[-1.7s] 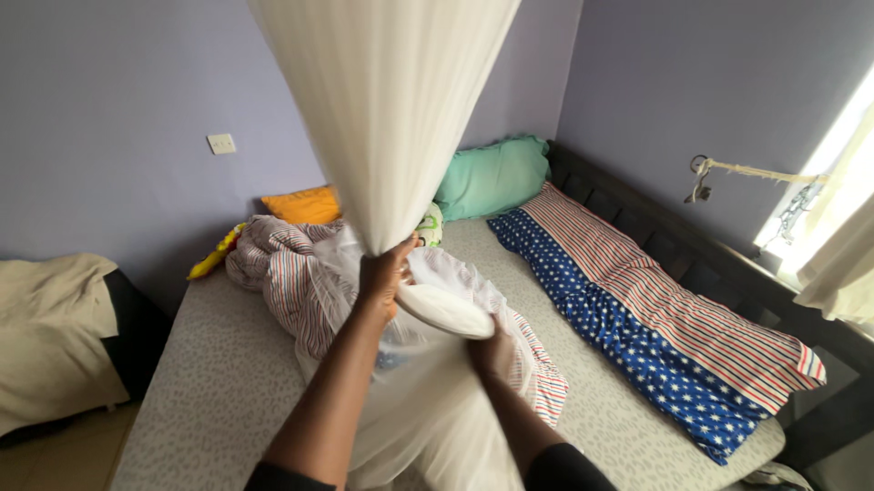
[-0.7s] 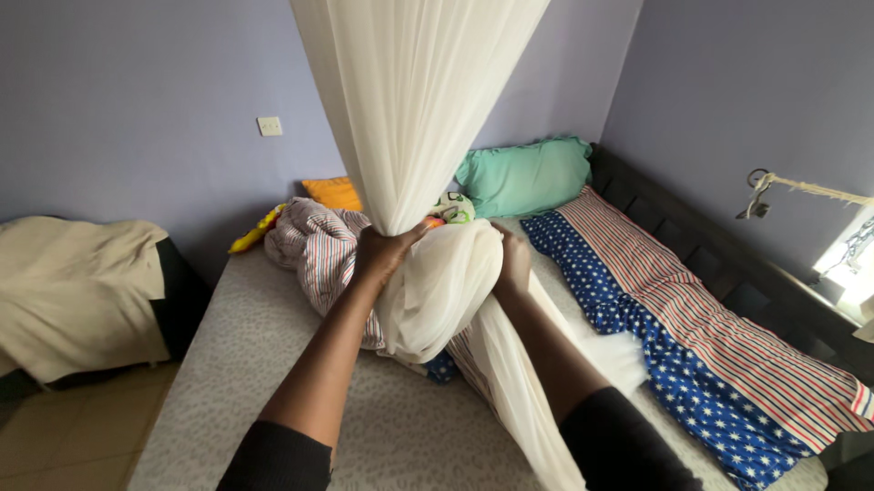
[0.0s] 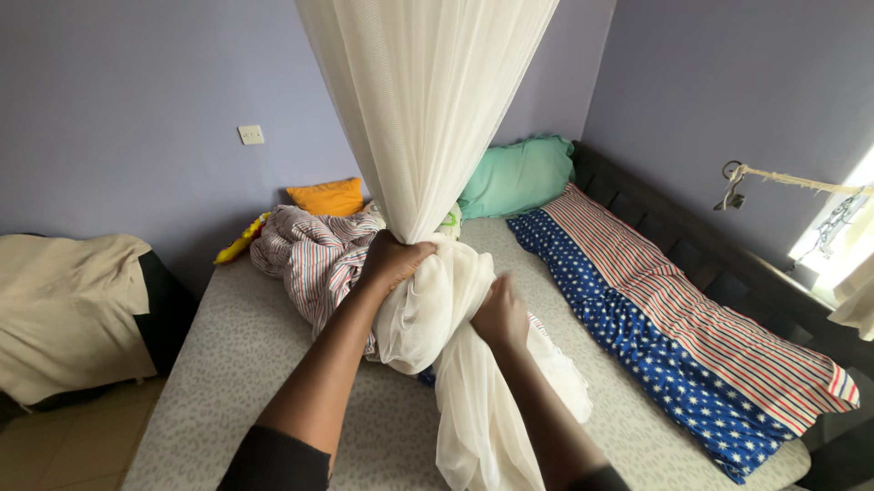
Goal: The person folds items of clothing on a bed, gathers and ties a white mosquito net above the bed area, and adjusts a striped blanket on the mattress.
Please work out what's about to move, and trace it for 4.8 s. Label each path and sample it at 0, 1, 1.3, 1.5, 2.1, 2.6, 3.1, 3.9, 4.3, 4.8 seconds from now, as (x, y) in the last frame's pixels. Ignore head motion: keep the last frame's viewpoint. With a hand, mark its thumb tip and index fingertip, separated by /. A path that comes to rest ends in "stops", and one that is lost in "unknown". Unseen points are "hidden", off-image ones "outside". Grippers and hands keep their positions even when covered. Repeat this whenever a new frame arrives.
white mosquito net: (423, 239) (393, 244) (447, 231) (441, 229) (465, 178) (439, 193) (462, 207) (409, 200) (384, 202) (385, 215)
left hand: (431, 250)/(420, 241) (393, 226)/(378, 220) (458, 269)/(451, 247) (458, 269)/(456, 262) (403, 197)/(394, 202) (439, 228)/(428, 219) (409, 183)/(377, 130) (367, 172)/(375, 169) (343, 171)/(348, 158) (363, 186)/(363, 157)
right hand: (477, 297)/(495, 293) (506, 259)/(499, 251) (465, 223)/(444, 217) (516, 225)/(500, 213) (476, 164)/(484, 149) (389, 230)/(384, 216) (403, 160)/(406, 137) (402, 194)/(384, 199) (409, 239)/(392, 243) (399, 228)/(392, 222)

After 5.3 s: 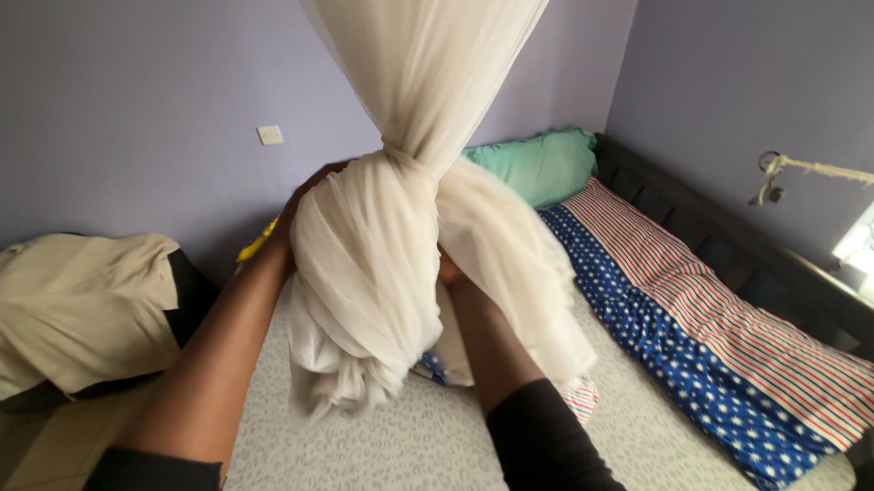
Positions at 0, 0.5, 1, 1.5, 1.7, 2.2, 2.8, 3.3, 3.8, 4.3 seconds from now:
white mosquito net: (389, 218) (436, 201) (363, 142) (432, 223) (425, 238) (427, 185) (431, 188) (443, 201) (448, 200) (473, 195)
left hand: (358, 213)/(355, 163) (376, 215)/(400, 175) (428, 213)/(429, 217) (393, 232)/(366, 182) (400, 234)/(374, 195) (406, 223)/(387, 206) (407, 239)/(386, 207) (415, 252)/(409, 228) (392, 256)/(371, 224) (416, 268)/(427, 240)
right hand: (401, 222)/(395, 215) (528, 169)/(527, 164) (403, 200)/(410, 177) (414, 205)/(409, 189) (414, 224)/(396, 193) (390, 264)/(375, 237) (417, 263)/(411, 254) (419, 250)/(415, 239) (435, 258)/(428, 244) (447, 264)/(438, 253)

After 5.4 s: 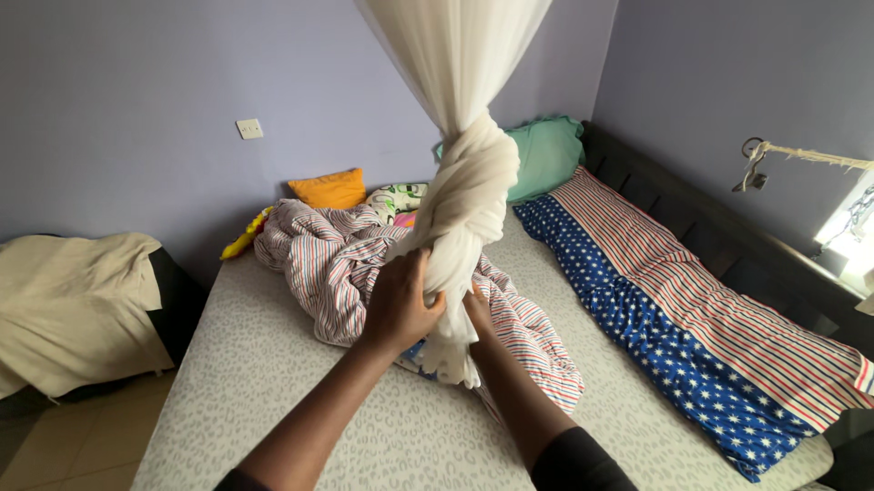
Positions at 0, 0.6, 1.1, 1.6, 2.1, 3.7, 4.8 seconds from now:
white mosquito net: (467, 177) (452, 161) (433, 265) stops
striped blanket: (362, 280) (362, 280) (362, 280) (362, 280) (362, 280) (385, 295) (242, 422)
left hand: (442, 290)/(428, 252) (446, 287)/(412, 238) (444, 343)/(424, 311) (428, 397)/(416, 376) (314, 454)/(311, 429) (347, 345)/(343, 342) outside
right hand: (453, 287)/(446, 277) (458, 251)/(458, 237) (474, 296)/(471, 274) (462, 338)/(452, 337) (352, 388)/(349, 390) (380, 363)/(382, 355) (148, 473)/(159, 470)

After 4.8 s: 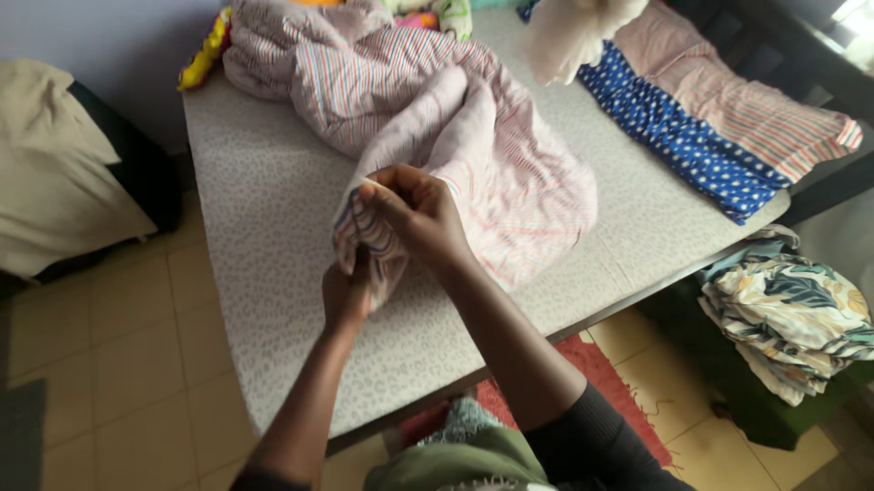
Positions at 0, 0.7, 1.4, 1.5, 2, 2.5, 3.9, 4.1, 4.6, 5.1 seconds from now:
striped blanket: (430, 143) (448, 127) (451, 102) (449, 102) (451, 93) (433, 116) (425, 96) (445, 113) (439, 108) (417, 126)
left hand: (369, 246)/(366, 252) (374, 186)/(396, 187) (392, 133)/(405, 124) (381, 136)/(395, 127) (456, 225)/(432, 201) (396, 195)/(397, 200) (404, 186)/(399, 162) (404, 204)/(400, 182) (396, 174)/(411, 171) (321, 186)/(308, 180)
right hand: (373, 185)/(372, 189) (419, 207)/(415, 202) (473, 184)/(469, 187) (470, 175)/(464, 174) (431, 170)/(440, 162) (458, 209)/(455, 189) (410, 207)/(422, 148) (425, 214)/(432, 194) (506, 153)/(500, 145) (455, 188)/(467, 156)

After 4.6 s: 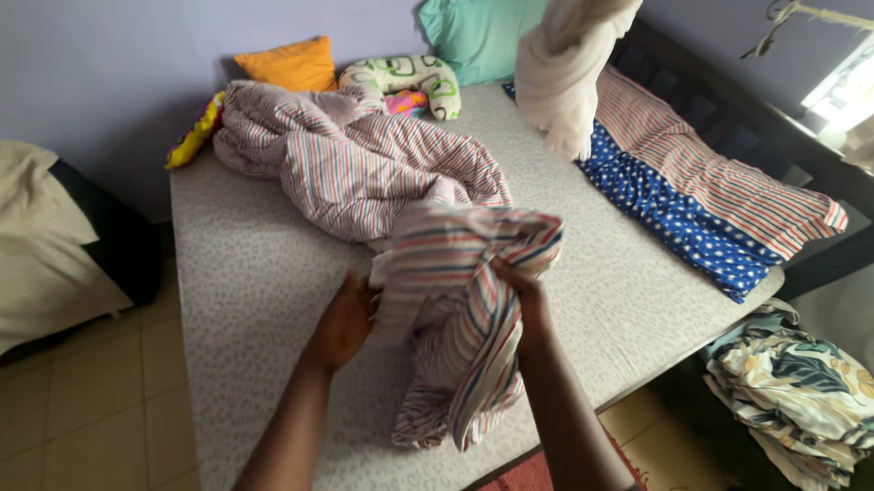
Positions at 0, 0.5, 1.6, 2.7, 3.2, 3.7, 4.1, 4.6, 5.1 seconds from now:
striped blanket: (417, 218) (395, 230) (400, 241) (388, 242) (346, 275) (352, 273) (350, 258) (352, 271) (357, 271)
left hand: (370, 288)/(388, 278) (290, 298)/(276, 290) (393, 383)/(382, 366) (333, 400)/(328, 383) (270, 329)/(246, 317) (271, 360)/(289, 361) (321, 355)/(317, 337) (266, 348)/(264, 341) (342, 386)/(335, 360)
right hand: (486, 275)/(480, 261) (434, 300)/(447, 263) (378, 323)/(380, 306) (352, 378)/(362, 364) (298, 260)/(321, 245) (318, 401)/(314, 393) (301, 305)/(310, 299) (343, 405)/(334, 401) (331, 202)/(325, 193)

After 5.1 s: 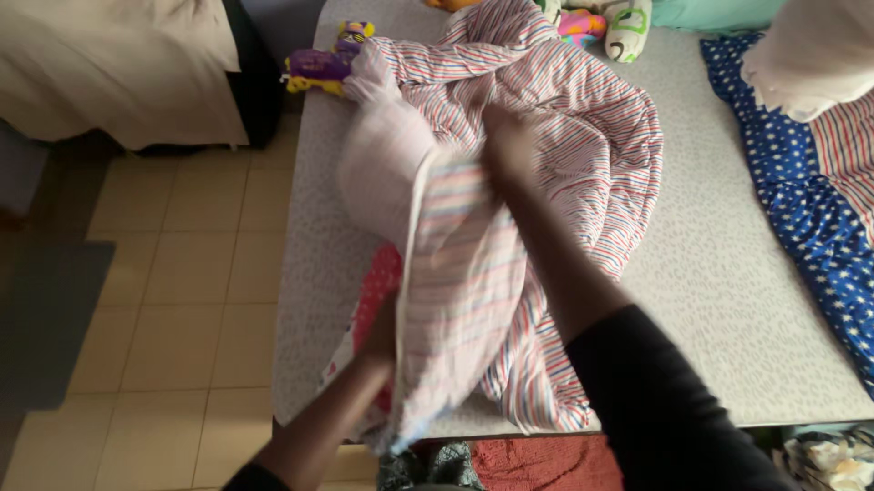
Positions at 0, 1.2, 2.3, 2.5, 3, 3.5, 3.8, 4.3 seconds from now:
striped blanket: (492, 211) (524, 199) (483, 210) (486, 205) (493, 220) (496, 219) (495, 211) (497, 197)
left hand: (438, 317)/(440, 290) (442, 272)/(443, 262) (376, 293)/(377, 272) (363, 294)/(377, 254) (367, 330)/(385, 334) (457, 322)/(435, 283) (467, 291)/(493, 255) (475, 264)/(481, 242)
right hand: (491, 128)/(487, 115) (545, 169)/(538, 170) (393, 259)/(387, 243) (385, 269)/(373, 254) (463, 274)/(476, 257) (557, 286)/(557, 279) (588, 277)/(597, 269) (543, 167)/(538, 177)

